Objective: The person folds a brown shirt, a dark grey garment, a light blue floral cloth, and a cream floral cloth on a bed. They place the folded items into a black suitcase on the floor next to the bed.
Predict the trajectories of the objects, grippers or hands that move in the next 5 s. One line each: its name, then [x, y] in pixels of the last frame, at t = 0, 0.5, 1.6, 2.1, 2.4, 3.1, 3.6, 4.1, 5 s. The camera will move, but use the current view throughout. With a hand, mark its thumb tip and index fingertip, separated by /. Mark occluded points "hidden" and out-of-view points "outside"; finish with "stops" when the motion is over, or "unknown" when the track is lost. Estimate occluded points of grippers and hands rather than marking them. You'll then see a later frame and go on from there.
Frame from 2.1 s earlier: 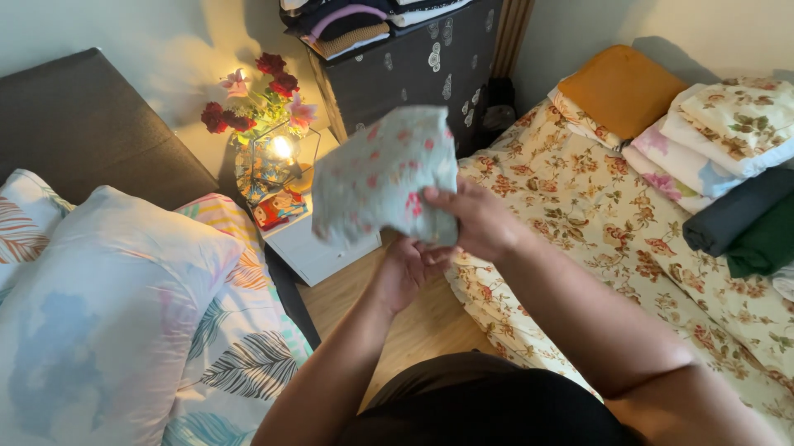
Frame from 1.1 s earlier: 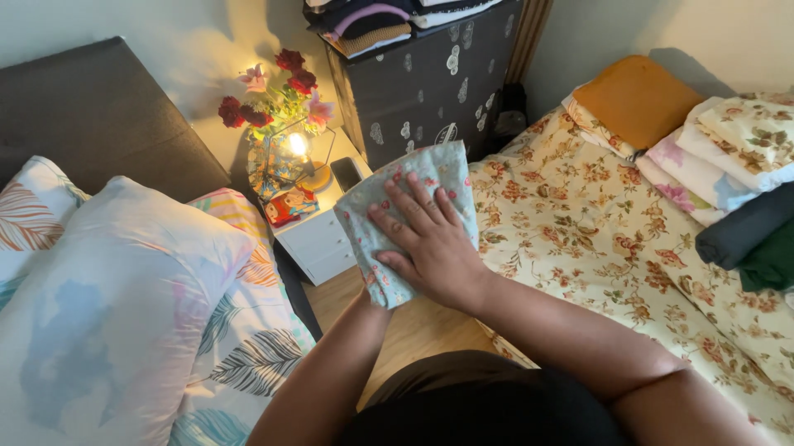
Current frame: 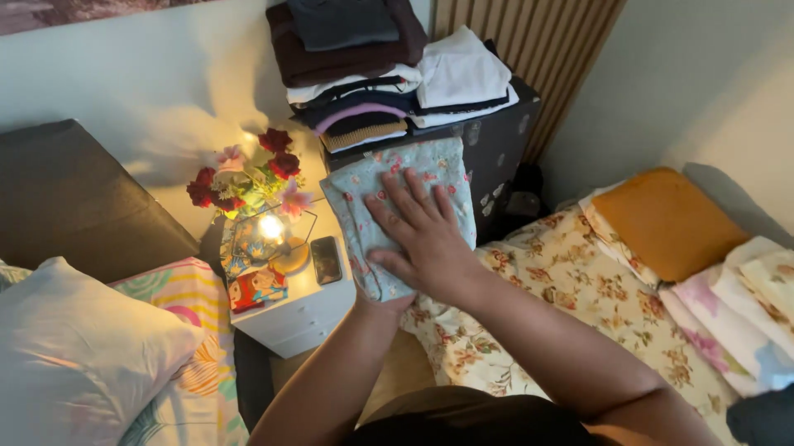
light blue floral cloth: [399, 213] [394, 212] [392, 115] [386, 120] [386, 120] [386, 120] [386, 120] hidden hidden
left hand: [348, 221]/[380, 172] [309, 222]/[368, 193] [405, 121]/[398, 83] [405, 134]/[387, 106] [396, 166]/[381, 119] [364, 247]/[343, 207] [358, 285]/[337, 243] [318, 287]/[294, 250] [305, 342]/[278, 307]
right hand: [374, 257]/[375, 193] [444, 200]/[433, 182] [413, 100]/[420, 60] [406, 126]/[413, 101] [402, 152]/[394, 118] [374, 256]/[363, 210] [362, 283]/[349, 242] [325, 285]/[309, 245] [305, 346]/[285, 306]

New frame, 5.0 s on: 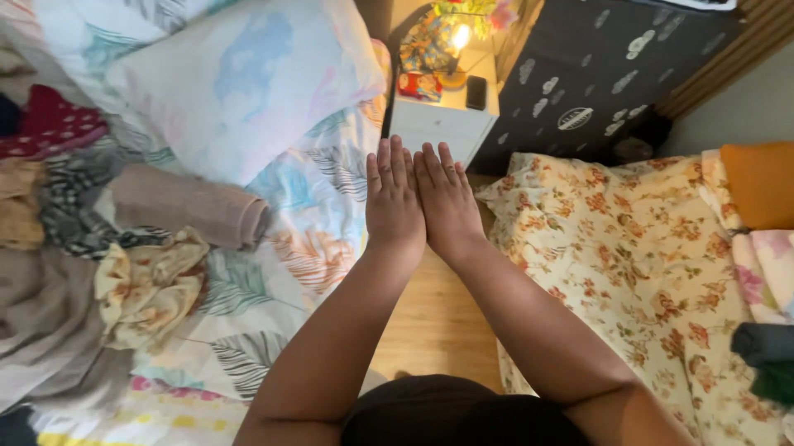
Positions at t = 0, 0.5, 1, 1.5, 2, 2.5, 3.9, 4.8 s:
cream floral cloth: [150, 290] [150, 290] [155, 333] [152, 337] [280, 399] [698, 347] [748, 328] [607, 315]
left hand: [415, 195]/[406, 152] [275, 282]/[248, 246] [196, 361]/[170, 355] [254, 301]/[256, 280] [464, 214]/[461, 205] [624, 190]/[625, 179] [549, 224]/[559, 211] [495, 208]/[515, 186]
right hand: [420, 199]/[420, 154] [275, 281]/[250, 245] [240, 351]/[215, 321] [264, 282]/[239, 246] [476, 203]/[471, 206] [636, 190]/[622, 175] outside/[771, 157] [562, 191]/[557, 192]

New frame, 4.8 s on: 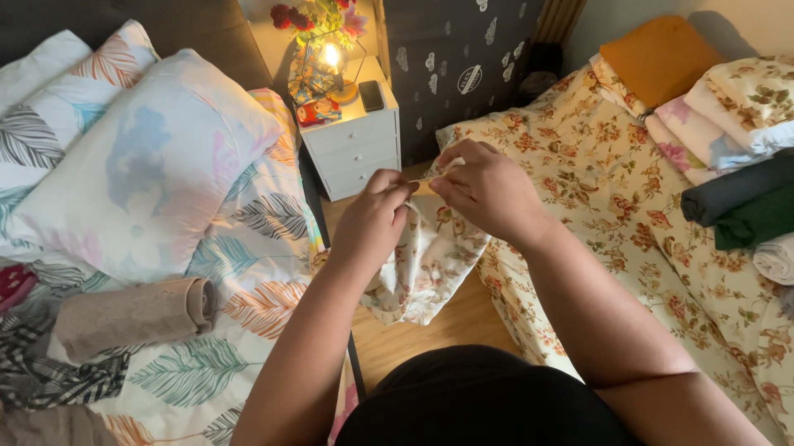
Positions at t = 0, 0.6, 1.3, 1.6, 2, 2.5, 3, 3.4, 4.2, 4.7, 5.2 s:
cream floral cloth: [422, 258] [407, 271] [434, 245] [438, 257] [435, 231] [431, 247] [441, 271] [439, 273] [434, 265] [420, 280] [407, 288]
left hand: [402, 207]/[414, 187] [411, 208]/[408, 200] [391, 202]/[385, 197] [411, 212]/[405, 204] [386, 232]/[387, 227] [408, 213]/[402, 202] [432, 239]/[418, 225] [408, 223]/[408, 216] [418, 233]/[408, 214] [399, 220]/[387, 212] [397, 237]/[393, 228]
right hand: [437, 183]/[443, 186] [419, 216]/[415, 183] [439, 188]/[432, 172] [421, 222]/[417, 189] [465, 154]/[468, 149] [445, 191]/[435, 175] [451, 216]/[435, 200] [440, 223]/[432, 206] [441, 207]/[437, 200] [438, 235]/[434, 223] [429, 231]/[424, 221]

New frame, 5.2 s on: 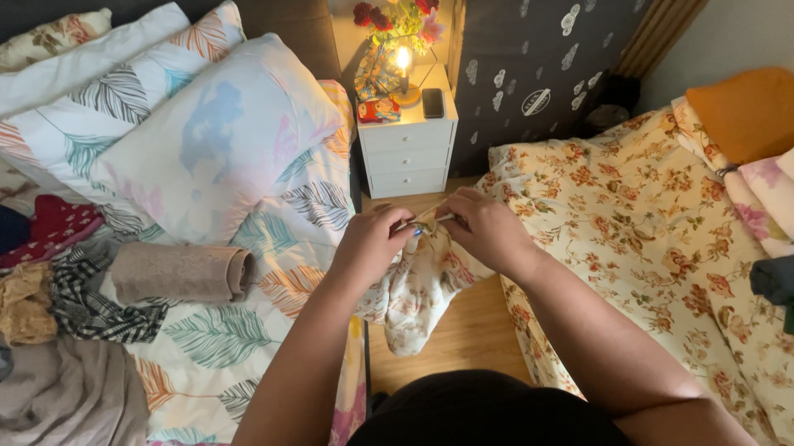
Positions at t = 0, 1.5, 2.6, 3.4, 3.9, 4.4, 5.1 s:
cream floral cloth: [417, 280] [383, 246] [400, 241] [412, 268] [424, 239] [433, 264] [447, 259]
left hand: [413, 228]/[410, 218] [363, 192]/[357, 187] [326, 176]/[325, 163] [397, 214]/[390, 208] [353, 202]/[349, 198] [405, 195]/[394, 175] [412, 243]/[422, 219]
right hand: [446, 225]/[442, 215] [393, 282]/[375, 235] [466, 186]/[472, 179] [416, 226]/[421, 225] [504, 173]/[494, 173] [452, 233]/[446, 231] [481, 183]/[461, 195]

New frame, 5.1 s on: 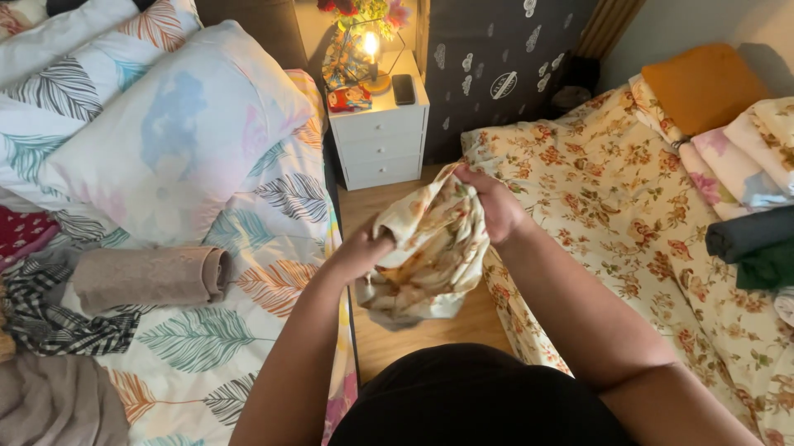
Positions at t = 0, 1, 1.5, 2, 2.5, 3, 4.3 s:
cream floral cloth: [428, 251] [417, 239] [423, 240] [424, 245] [420, 253] [408, 243] [392, 237]
left hand: [392, 239]/[400, 214] [405, 219]/[409, 205] [407, 241]/[410, 214] [405, 266]/[411, 241] [387, 246]/[398, 260] [379, 221]/[385, 214] [388, 194]/[403, 185]
right hand: [455, 173]/[437, 186] [436, 246]/[430, 231] [444, 211]/[424, 201] [449, 223]/[423, 210] [442, 216]/[419, 197] [419, 236]/[420, 197] [424, 212]/[430, 204]

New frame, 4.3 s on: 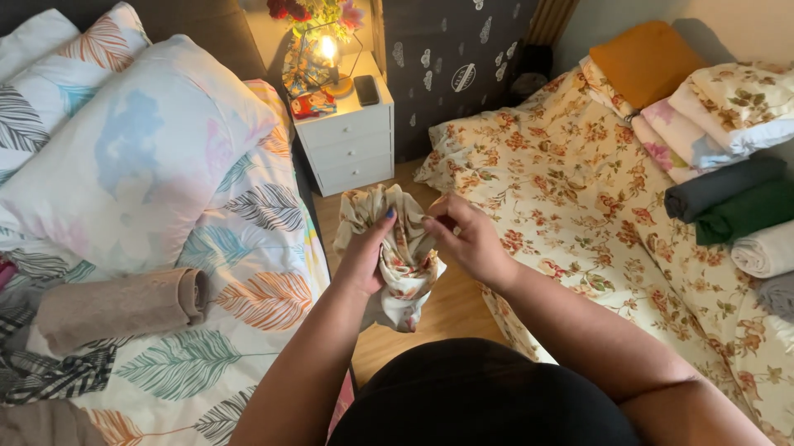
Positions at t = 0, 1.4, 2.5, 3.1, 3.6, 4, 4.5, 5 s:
cream floral cloth: [395, 254] [435, 273] [392, 250] [407, 261] [402, 255] [416, 246] [413, 265] [381, 273]
left hand: [388, 214]/[402, 206] [441, 265]/[449, 267] [376, 217]/[376, 219] [357, 204]/[361, 222] [407, 239]/[392, 238] [353, 231]/[348, 223] [368, 222]/[376, 215] [345, 206]/[340, 200]
right hand: [424, 228]/[430, 221] [448, 183]/[448, 190] [394, 235]/[391, 225] [448, 196]/[457, 198] [423, 210]/[419, 221] [464, 174]/[440, 188] [446, 180]/[430, 189] [421, 210]/[408, 218]

